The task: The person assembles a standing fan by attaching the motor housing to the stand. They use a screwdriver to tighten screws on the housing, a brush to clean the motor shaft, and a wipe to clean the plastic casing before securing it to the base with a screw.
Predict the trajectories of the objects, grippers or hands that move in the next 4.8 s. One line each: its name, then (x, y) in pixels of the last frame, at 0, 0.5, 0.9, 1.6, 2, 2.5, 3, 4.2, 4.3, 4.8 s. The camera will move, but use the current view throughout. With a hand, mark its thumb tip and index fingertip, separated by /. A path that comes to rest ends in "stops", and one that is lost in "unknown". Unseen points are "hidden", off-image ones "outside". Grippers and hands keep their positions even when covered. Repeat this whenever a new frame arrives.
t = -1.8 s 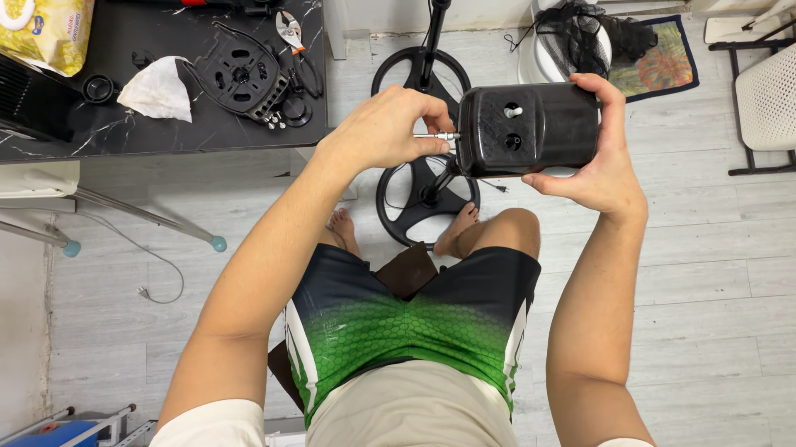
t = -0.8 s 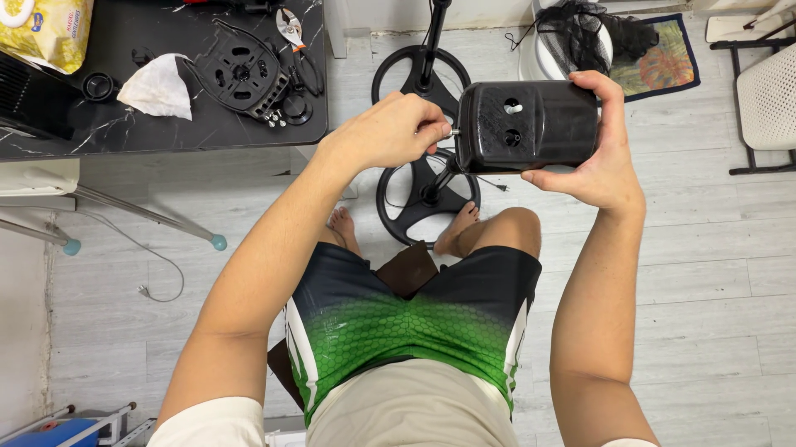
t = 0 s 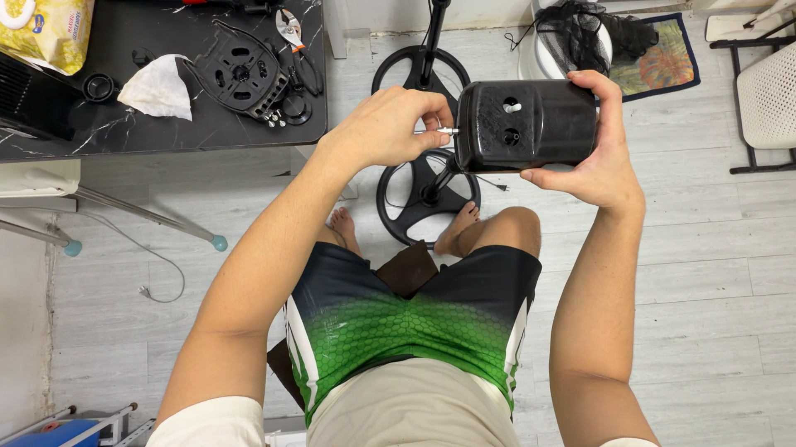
right hand: (525, 176)/(574, 84) (526, 175)/(575, 83) (521, 179)/(568, 86) (519, 186)/(590, 68) (541, 184)/(586, 67) (535, 177)/(580, 82) (533, 186)/(574, 79) (537, 181)/(580, 83) (536, 181)/(578, 81) (541, 182)/(571, 80)

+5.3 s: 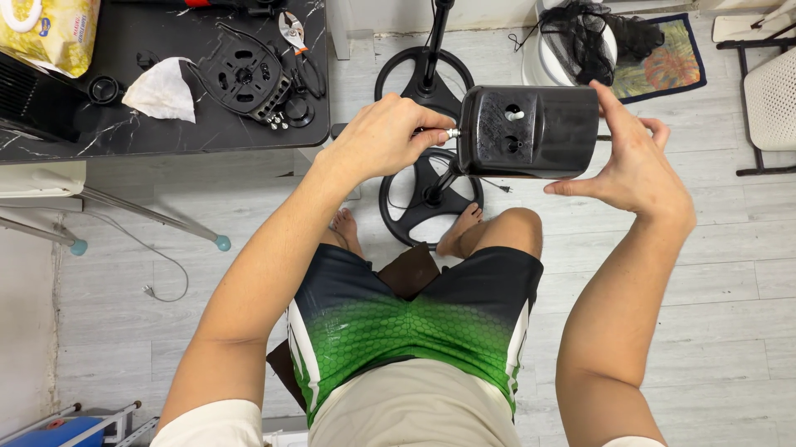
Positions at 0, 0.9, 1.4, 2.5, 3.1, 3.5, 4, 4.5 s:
black plastic fan motor housing: (529, 132) (525, 121) (517, 119) (501, 122) (505, 109) (517, 99) (536, 88) (536, 85)
black-handled screwdriver: (423, 132) (425, 124) (416, 121) (404, 129) (391, 170) (415, 198) (429, 191) (438, 195)
left hand: (444, 135)/(451, 125) (445, 126)/(451, 117) (434, 125)/(439, 116) (419, 133)/(427, 119) (435, 149)/(437, 138) (465, 157)/(463, 151) (479, 143)/(474, 143) (480, 142)/(497, 157)
right hand: (549, 197)/(592, 80) (546, 112)/(585, 70) (517, 146)/(585, 56) (569, 121)/(555, 56) (549, 77)/(555, 62) (556, 57)/(553, 53) (537, 100)/(608, 70) (555, 85)/(603, 49)

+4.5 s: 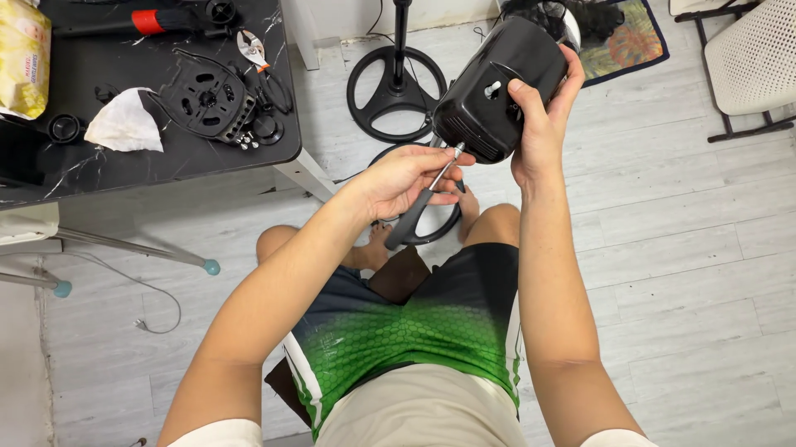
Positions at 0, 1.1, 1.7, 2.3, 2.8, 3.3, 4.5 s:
black plastic fan motor housing: (500, 88) (499, 92) (515, 96) (495, 110) (485, 80) (496, 96) (481, 84)
black-handled screwdriver: (419, 204) (425, 207) (440, 206) (460, 232) (463, 198) (447, 207) (443, 205)
left hand: (453, 148)/(472, 160) (460, 156)/(451, 161) (574, 63)/(551, 39) (552, 78)/(526, 51) (547, 39)/(509, 50) (545, 77)/(533, 42) (440, 131)/(458, 80)
right hand: (517, 87)/(559, 48) (458, 161)/(443, 186) (467, 164)/(457, 174) (470, 188)/(470, 189) (467, 145)/(471, 149) (471, 157)/(462, 156) (464, 152)/(486, 130)

